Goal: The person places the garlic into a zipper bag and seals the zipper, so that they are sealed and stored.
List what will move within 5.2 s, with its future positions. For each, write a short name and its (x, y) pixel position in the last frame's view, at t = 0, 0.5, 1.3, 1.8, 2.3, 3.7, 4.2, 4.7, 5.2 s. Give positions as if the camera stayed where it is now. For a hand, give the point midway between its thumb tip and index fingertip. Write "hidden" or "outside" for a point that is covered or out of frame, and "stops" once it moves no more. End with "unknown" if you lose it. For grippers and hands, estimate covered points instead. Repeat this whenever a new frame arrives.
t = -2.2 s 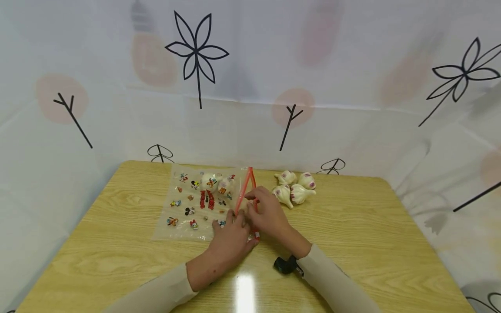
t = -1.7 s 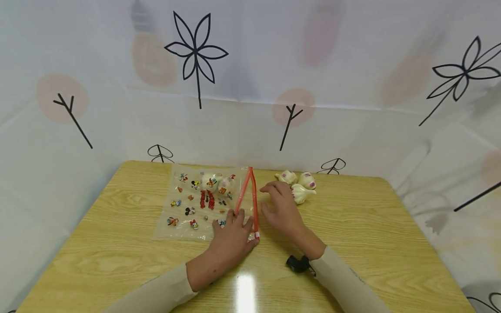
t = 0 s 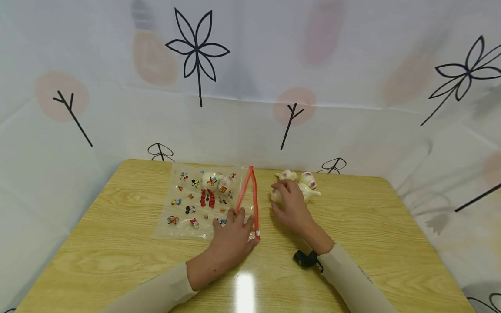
white garlic bulb: (277, 196) (271, 199) (265, 201) (261, 202) (257, 200) (245, 197) (239, 191) (236, 187) (234, 186)
right hand: (279, 196) (276, 199) (269, 202) (265, 202) (261, 200) (247, 195) (246, 191) stops

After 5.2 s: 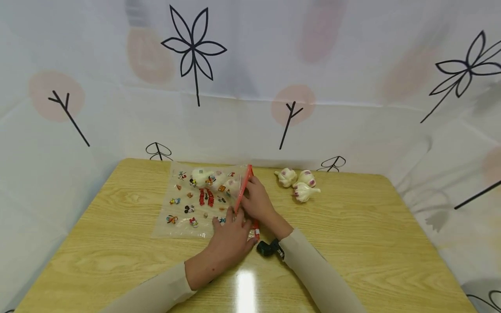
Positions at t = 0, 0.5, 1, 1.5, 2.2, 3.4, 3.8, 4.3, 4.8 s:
right hand: (244, 189) (245, 192) (252, 196) (259, 193) (275, 186) (295, 180) (296, 181) (303, 184) (304, 189)

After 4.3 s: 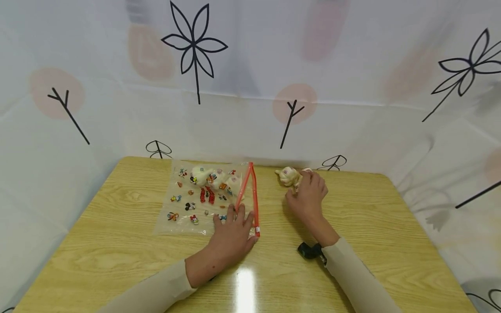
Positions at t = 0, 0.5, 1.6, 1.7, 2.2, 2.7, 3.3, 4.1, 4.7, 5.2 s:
white garlic bulb: (300, 185) (298, 188) (280, 194) (279, 194) (269, 193) (260, 194) (250, 195) (245, 197) (242, 193) (238, 188)
right hand: (304, 182) (304, 187) (285, 192) (283, 192) (274, 192) (264, 193) (253, 194) (251, 196) (249, 194) (249, 188)

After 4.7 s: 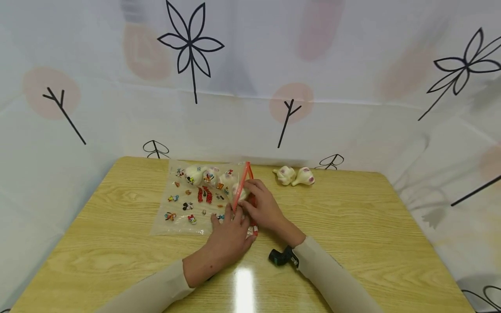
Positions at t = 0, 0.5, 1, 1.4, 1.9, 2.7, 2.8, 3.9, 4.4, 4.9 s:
right hand: (247, 194) (247, 187) (247, 188) (250, 190) (251, 190) (258, 192) (259, 193) (280, 185) (287, 180) (296, 177)

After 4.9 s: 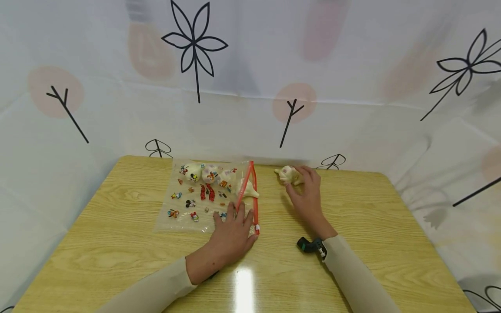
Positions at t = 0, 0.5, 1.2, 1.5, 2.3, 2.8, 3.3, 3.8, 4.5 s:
white garlic bulb: (306, 176) (305, 176) (306, 177) (306, 182) (300, 190) (291, 192) (279, 195) (272, 194) (263, 193)
right hand: (298, 176) (307, 175) (311, 177) (309, 179) (310, 188) (298, 194) (286, 196) (279, 195) (269, 193)

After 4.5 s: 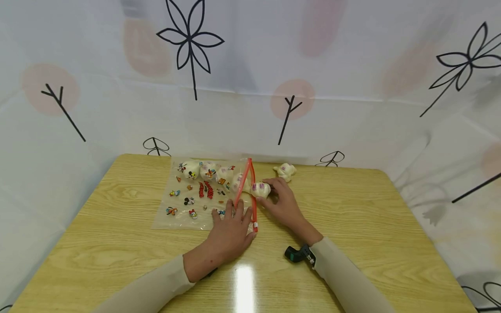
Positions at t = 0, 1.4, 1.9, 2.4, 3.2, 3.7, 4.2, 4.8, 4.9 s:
white garlic bulb: (261, 190) (263, 193) (259, 191) (249, 188) (234, 184) (231, 183) stops
right hand: (267, 191) (270, 193) (265, 190) (255, 188) (247, 183) (245, 186) (247, 186) (274, 184) (279, 182)

